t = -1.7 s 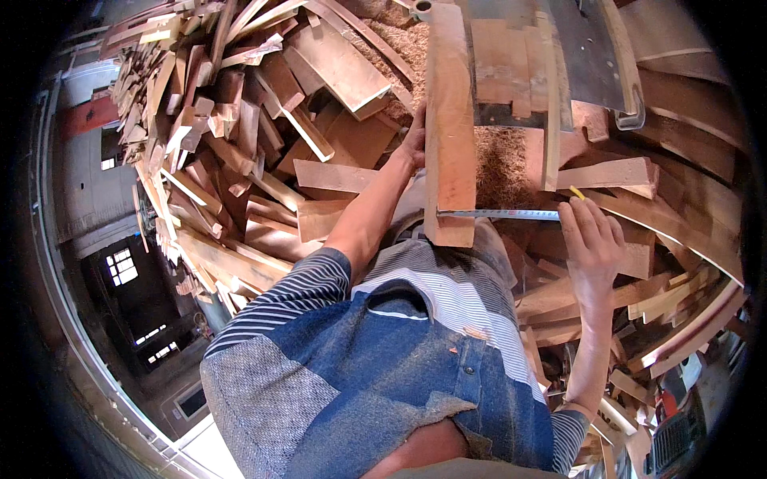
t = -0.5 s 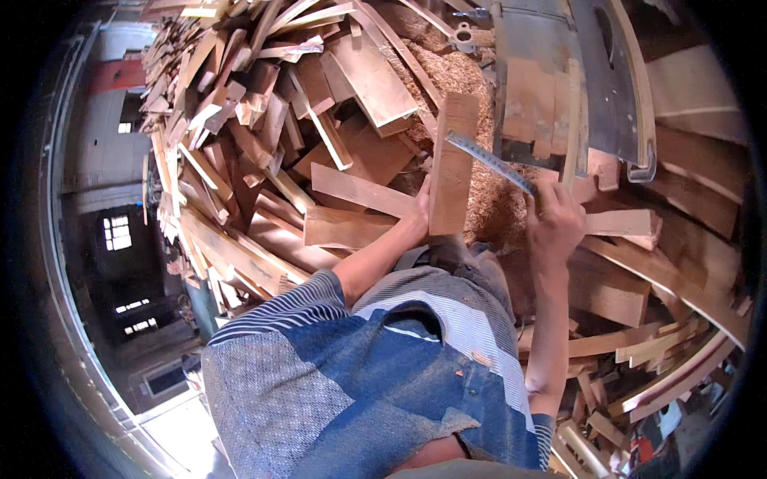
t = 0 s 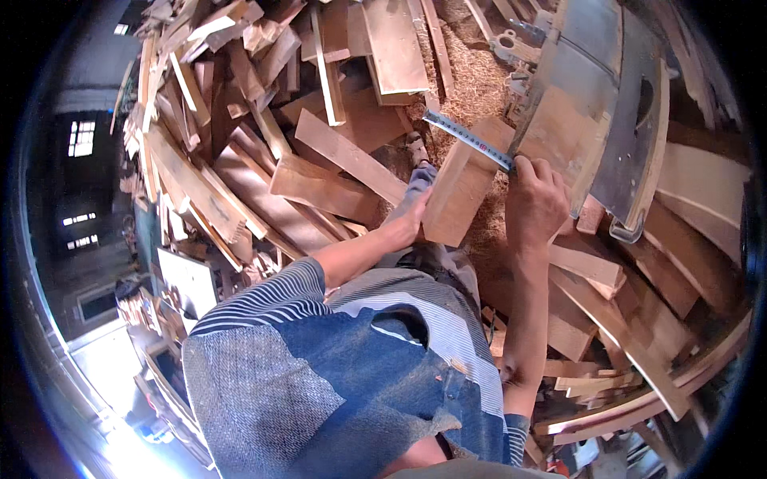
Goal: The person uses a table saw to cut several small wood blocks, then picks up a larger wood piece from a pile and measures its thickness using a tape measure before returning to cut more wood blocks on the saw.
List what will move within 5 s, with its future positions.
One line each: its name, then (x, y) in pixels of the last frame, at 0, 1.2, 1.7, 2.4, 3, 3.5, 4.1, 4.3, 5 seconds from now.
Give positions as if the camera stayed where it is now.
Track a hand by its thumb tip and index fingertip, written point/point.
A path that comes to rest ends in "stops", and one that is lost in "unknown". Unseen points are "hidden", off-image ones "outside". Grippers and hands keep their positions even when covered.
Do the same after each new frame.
large thick wood block: (466, 182) hidden hidden (441, 157) (434, 157) (423, 146) (385, 131) (379, 128) (341, 122)
tape measure: (475, 143) (382, 114) (383, 112) (385, 108) (451, 251) (477, 320) (473, 319) hidden hidden
right hand: (520, 173)/(521, 164) (431, 100)/(431, 98) (433, 99)/(433, 100) (428, 103)/(432, 98) (495, 311)/(493, 305) (463, 320)/(467, 301) (461, 316)/(479, 303) (468, 319)/(472, 303) (474, 312)/(489, 292)

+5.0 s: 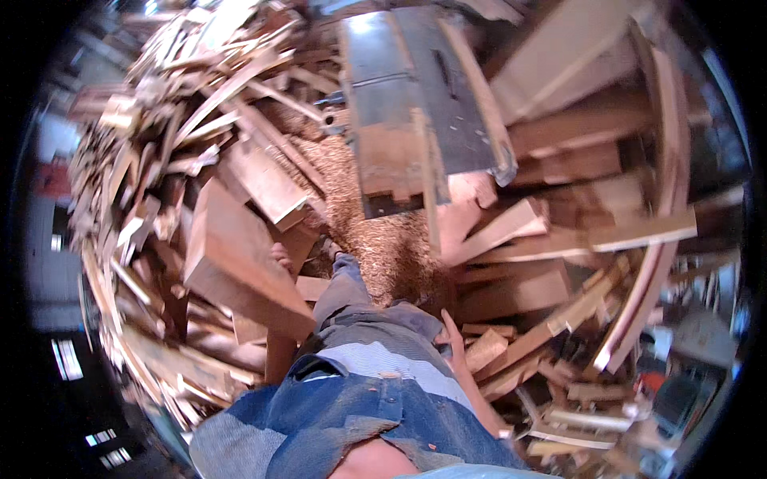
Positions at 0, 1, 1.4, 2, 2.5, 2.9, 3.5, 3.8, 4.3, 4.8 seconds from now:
large thick wood block: (240, 261) (234, 242) (244, 231) (236, 238) (259, 244) (246, 233) (290, 188) (295, 173) (289, 173) (307, 213)
narrow wooden stick: (427, 182) (432, 176) (536, 231) (543, 213) stops
bunch of small wood blocks: (405, 162) (405, 162) (405, 162) (405, 162) (405, 162) (417, 176) (505, 371) (515, 377) (508, 368) (510, 372)
left hand: (265, 254)/(274, 246) (263, 235)/(275, 228) (269, 230)/(280, 223) (276, 235)/(287, 227) (277, 243)/(285, 235) (273, 244)/(287, 239) (296, 230)/(312, 233) (289, 217)/(307, 222) (284, 216)/(302, 220) (285, 232)/(305, 230)
right hand: (436, 335)/(440, 312) (430, 236)/(437, 229) (506, 291)/(526, 287) (539, 253)/(551, 249) (396, 201)/(424, 173) (410, 212)/(431, 192) (479, 377)/(487, 378) (497, 368)/(499, 382) (489, 351)/(492, 379) (448, 285)/(465, 279)

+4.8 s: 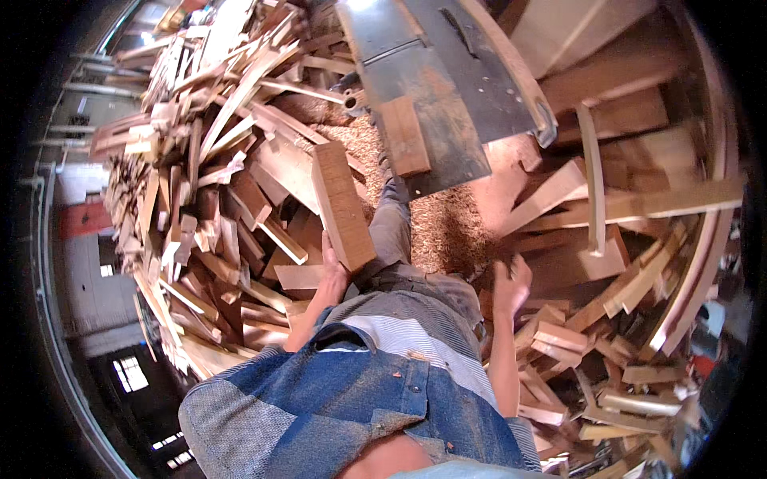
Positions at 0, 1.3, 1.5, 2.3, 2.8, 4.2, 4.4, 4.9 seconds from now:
large thick wood block: (343, 206) (335, 177) (351, 185) (401, 191) (412, 175) (401, 126) (428, 145) (478, 181)
small wood block: (405, 137) (571, 339) (565, 342) (565, 342) (565, 342) hidden hidden hidden
left hand: (323, 230)/(344, 223) (340, 224)/(346, 220) (332, 219)/(343, 211) (354, 188)/(373, 186) (372, 173)/(388, 173) (356, 162)/(356, 142) (366, 205)/(369, 163) (414, 233)/(419, 188)
right hand: (500, 265)/(517, 257) (572, 346)/(575, 365) (562, 342)/(570, 358) (483, 226)/(494, 204) (480, 230)/(506, 210) (466, 226)/(479, 183) (482, 240)/(495, 206) (517, 263)/(533, 237)

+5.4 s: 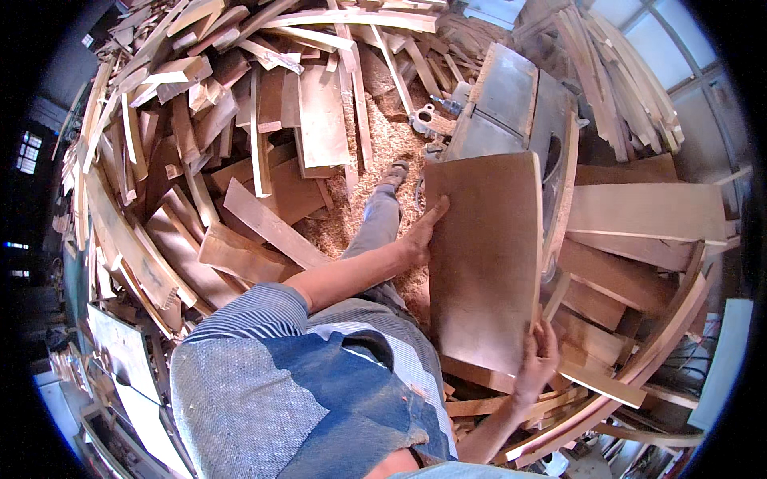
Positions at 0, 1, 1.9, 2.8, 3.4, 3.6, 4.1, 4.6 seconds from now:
large thick wood block: (483, 257) (534, 166) (535, 129) (541, 108) (541, 96) (541, 93) (541, 84) (541, 78)
left hand: (447, 199)/(465, 212) (476, 186)/(502, 195) (482, 157)/(502, 162) (489, 139)/(510, 142) (496, 124)/(517, 130) (498, 119)/(520, 126) (502, 107)/(523, 112) (497, 101)/(520, 108)
right hand: (525, 337)/(541, 319) (497, 182)/(524, 179) (505, 141)/(532, 144) (513, 116)/(537, 115) (517, 99)/(534, 94) (521, 95)/(537, 92) (524, 85)/(538, 82) (521, 75)/(539, 77)

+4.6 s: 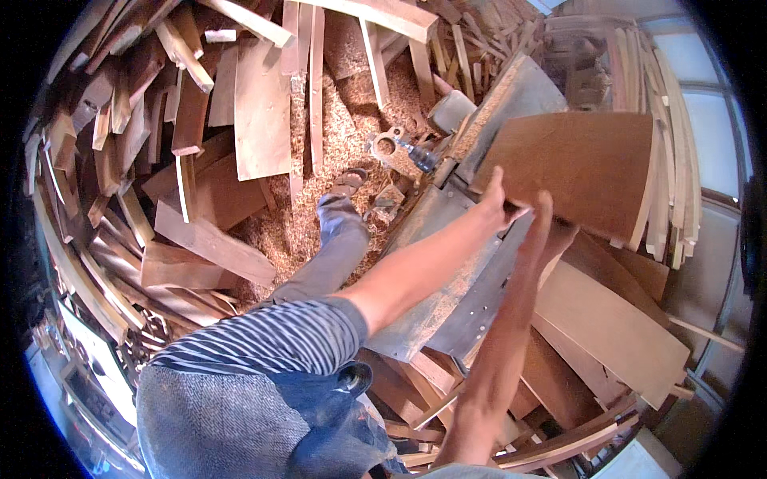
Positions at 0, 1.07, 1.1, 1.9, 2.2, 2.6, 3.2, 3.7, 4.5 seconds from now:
large thick wood block: (573, 174) (443, 392) (439, 390) (383, 344) (382, 321) (372, 281) (371, 273) (383, 307) (385, 313)
narrow wooden stick: (439, 406) (439, 406) (439, 406) (439, 406) (439, 406) (439, 406) (456, 429) (448, 417) (443, 404)
left hand: (497, 163)/(524, 177) (397, 397)/(387, 380) (396, 396)/(385, 381) (334, 308)/(330, 297) (314, 290)/(318, 277) (303, 268)/(310, 261) (298, 265)/(294, 250) (336, 310)/(340, 289) (372, 331)/(393, 321)
right hand: (545, 191)/(570, 186) (391, 399)/(406, 382) (388, 400)/(405, 383) (388, 392)/(387, 376) (393, 367)/(393, 356) (417, 401)/(425, 404) (418, 399)/(417, 399) (399, 392)/(399, 393) (396, 390)/(394, 386)

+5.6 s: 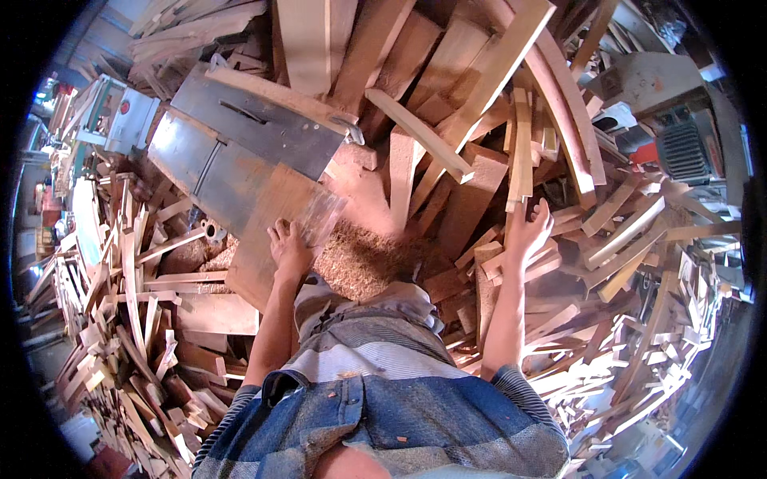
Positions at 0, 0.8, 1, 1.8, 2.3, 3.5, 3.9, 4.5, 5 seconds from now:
large thick wood block: (283, 235) (284, 233) (283, 235) (295, 239) (289, 243) (286, 192) (274, 190) (276, 189) (264, 180)
thin curved wooden strip: (523, 144) (564, 194) (562, 203) (320, 125) (311, 122) (296, 113) (295, 115) (292, 115) (301, 117)
left hand: (315, 245)/(295, 223) (318, 247)/(294, 223) (318, 249)/(296, 227) (279, 303)/(273, 312) (266, 290)/(274, 292) (263, 236)/(264, 244) (325, 195)/(291, 178) (330, 178)/(301, 162) (312, 167)/(286, 155)
right hand: (520, 202)/(533, 200) (567, 264)/(581, 253) (571, 303)/(585, 291) (374, 155)/(378, 145) (354, 203)/(358, 197) (347, 138)/(324, 134) (344, 139)/(326, 136) (343, 138)/(328, 133) (327, 127)/(311, 124)

